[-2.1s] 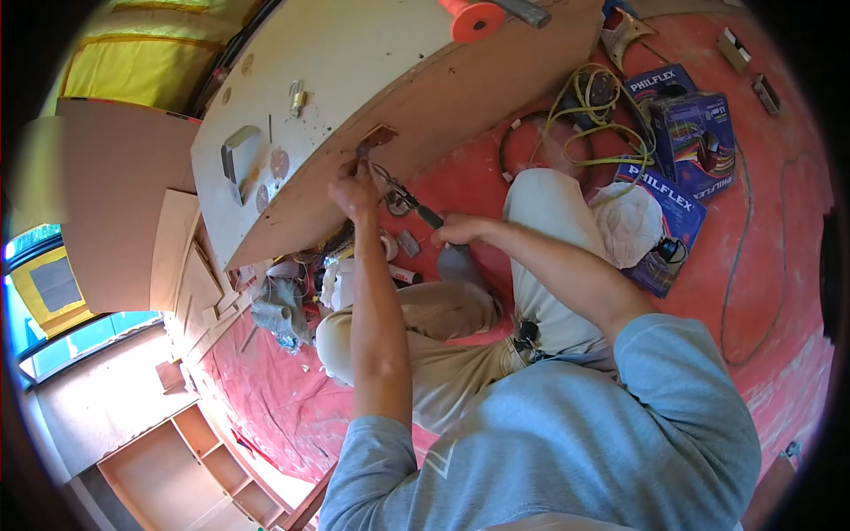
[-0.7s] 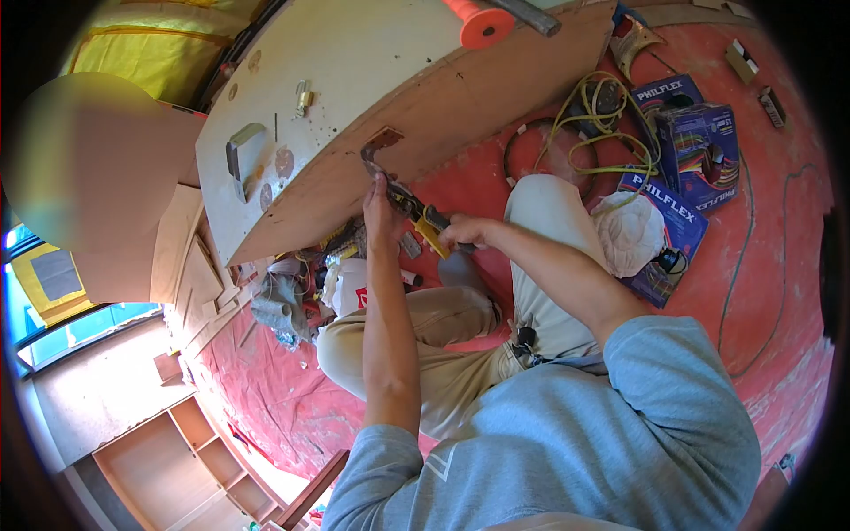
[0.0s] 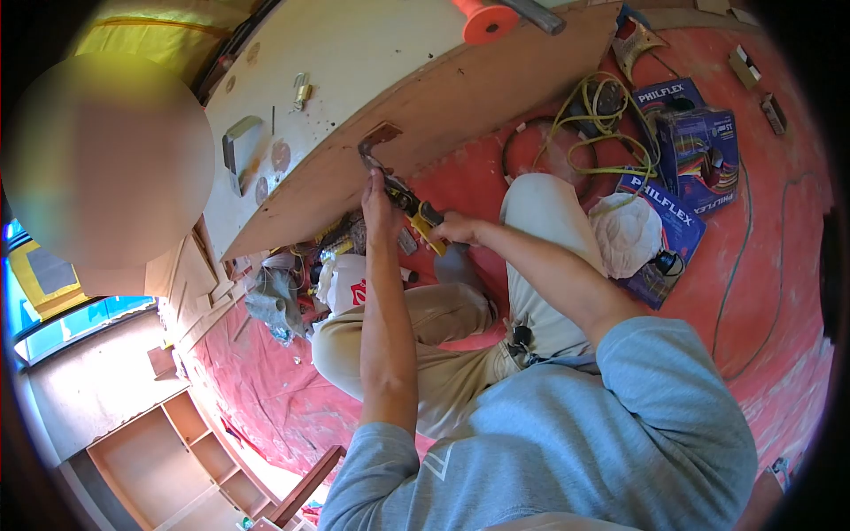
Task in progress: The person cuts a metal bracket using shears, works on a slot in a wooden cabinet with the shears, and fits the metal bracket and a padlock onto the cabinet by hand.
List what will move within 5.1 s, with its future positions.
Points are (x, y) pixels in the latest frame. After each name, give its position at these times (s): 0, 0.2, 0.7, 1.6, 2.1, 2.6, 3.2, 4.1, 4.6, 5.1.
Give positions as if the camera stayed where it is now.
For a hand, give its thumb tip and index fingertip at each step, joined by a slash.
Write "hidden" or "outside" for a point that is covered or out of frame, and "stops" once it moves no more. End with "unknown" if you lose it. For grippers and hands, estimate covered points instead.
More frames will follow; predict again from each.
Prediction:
left hand: (374, 170)/(391, 171) (374, 170)/(390, 170) (428, 192)/(416, 199) (446, 214)/(420, 215) (438, 218)/(423, 217) (440, 213)/(426, 218) (439, 211)/(422, 215) stops
right hand: (428, 241)/(422, 234) (429, 242)/(420, 237) (428, 240)/(425, 238) (433, 220)/(424, 236) (438, 235)/(431, 241) (433, 250)/(428, 249) (439, 252)/(428, 247) (433, 248)/(423, 242) (429, 244)/(426, 242) (429, 234)/(428, 236)

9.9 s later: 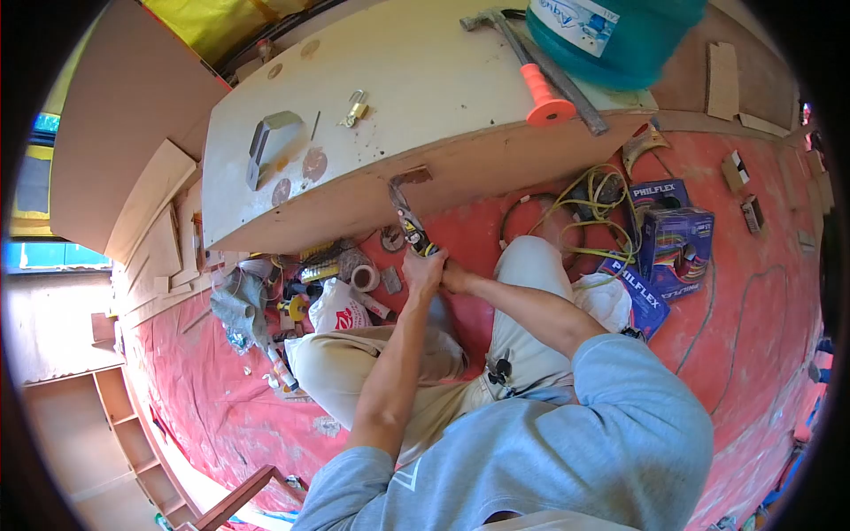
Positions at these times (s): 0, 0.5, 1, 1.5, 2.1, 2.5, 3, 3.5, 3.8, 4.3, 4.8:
yellow and black metal shears: (417, 239) (417, 240) (418, 237) (418, 234) (417, 236) (418, 235) (416, 239) (422, 238) (422, 239) (411, 252) (412, 271)
left hand: (443, 252)/(428, 252) (446, 246)/(423, 245) (452, 245)/(423, 238) (452, 239)/(423, 236) (443, 244)/(420, 243) (439, 249)/(414, 245) (389, 243)/(420, 248) (410, 258)/(425, 254) (412, 260)/(424, 255) (408, 265)/(419, 263) (393, 247)/(413, 251)
right hand: (427, 274)/(425, 272) (426, 277)/(421, 275) (429, 276)/(423, 273) (433, 268)/(425, 262) (431, 271)/(424, 270) (432, 273)/(424, 270) (417, 271)/(410, 266) (414, 269)/(413, 268) (415, 268)/(412, 267) (405, 280)/(410, 282) (418, 296)/(429, 297)

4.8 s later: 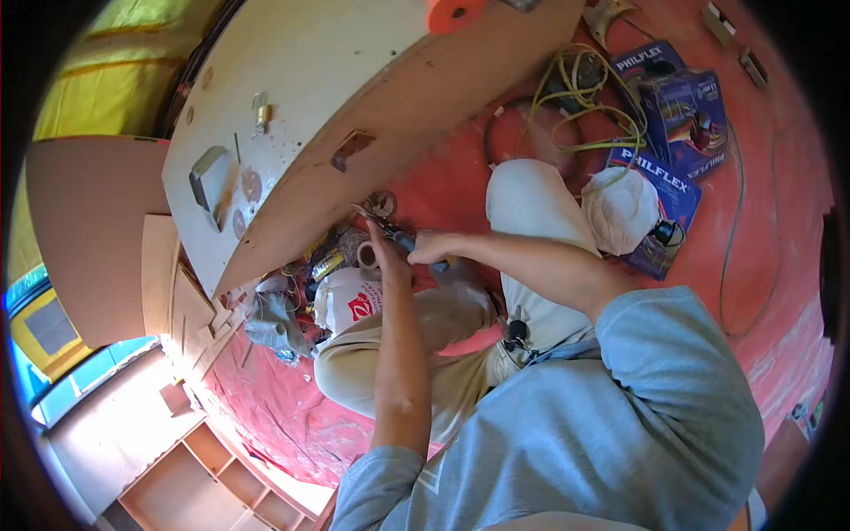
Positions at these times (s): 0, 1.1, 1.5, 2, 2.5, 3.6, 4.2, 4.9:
yellow and black metal shears: (400, 238) (263, 71) (304, 48) (303, 56) stops
bent gray metal bracket: (205, 179) (205, 179) (200, 218) (272, 184) (324, 183) (322, 173) stops
left hand: (370, 221)/(394, 216) (217, 201)/(188, 210) (221, 222)/(219, 222) (297, 201)/(302, 184) (301, 183)/(300, 179) (298, 198)/(287, 172) (297, 193)/(289, 167) (318, 171)/(291, 141)
right hand: (413, 262)/(427, 258) (292, 109)/(288, 49) (296, 91)/(278, 38) (342, 213)/(333, 203) (362, 192)/(363, 193) (352, 174)/(364, 161) stops

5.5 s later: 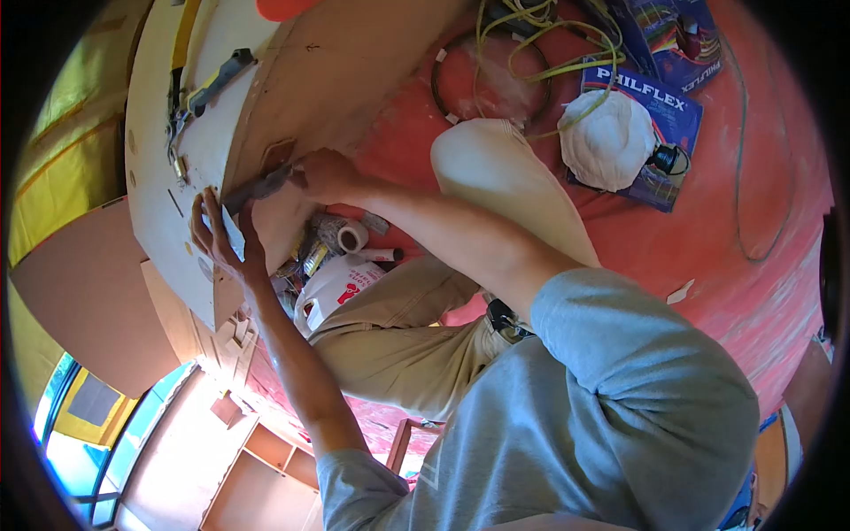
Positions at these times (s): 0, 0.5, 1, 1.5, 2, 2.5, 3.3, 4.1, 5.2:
bent gray metal bracket: (246, 202) (242, 206) (241, 205) (244, 205) (263, 254) (234, 214) (233, 198) stops
left hand: (248, 200)/(210, 188) (247, 203)/(208, 192) (248, 203)/(201, 193) (246, 208)/(205, 195) (245, 276)/(211, 240) (200, 222)/(206, 214) (201, 201)/(214, 207) (241, 209)/(184, 200) (253, 196)/(190, 202)
right hand: (288, 184)/(294, 178) (279, 188)/(277, 189) (277, 181)/(276, 191) (287, 187)/(287, 184) (302, 214)/(308, 223) (293, 189)/(289, 181) (292, 182)/(293, 179) (288, 178)/(296, 168) (287, 175)/(288, 169)

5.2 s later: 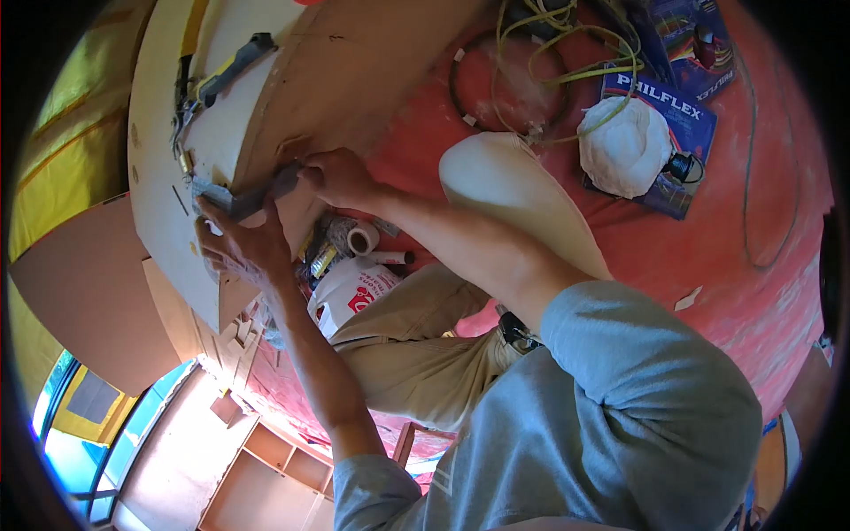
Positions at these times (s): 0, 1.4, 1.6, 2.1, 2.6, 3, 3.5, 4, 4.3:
bent gray metal bracket: (239, 200) (222, 196) (222, 196) (223, 198) (216, 203) (230, 195) (242, 253) (228, 267) (229, 267)
small brass padlock: (186, 162) (186, 162) (186, 162) (164, 203) (251, 188) (342, 198) (339, 193) (306, 180) (301, 187)
left hand: (265, 195)/(197, 199) (260, 202)/(194, 205) (257, 201)/(193, 208) (257, 203)/(193, 209) (247, 210)/(192, 211) (237, 223)/(205, 213) (247, 276)/(248, 262) (231, 282)/(227, 268) (232, 281)/(225, 268)
right hand: (301, 173)/(302, 167) (312, 222)/(329, 219) (164, 227)/(171, 219) (151, 220)/(153, 217) (235, 209)/(222, 201) (332, 207)/(318, 199) (330, 209)/(331, 199) (298, 198)/(298, 191) (292, 201)/(291, 197)

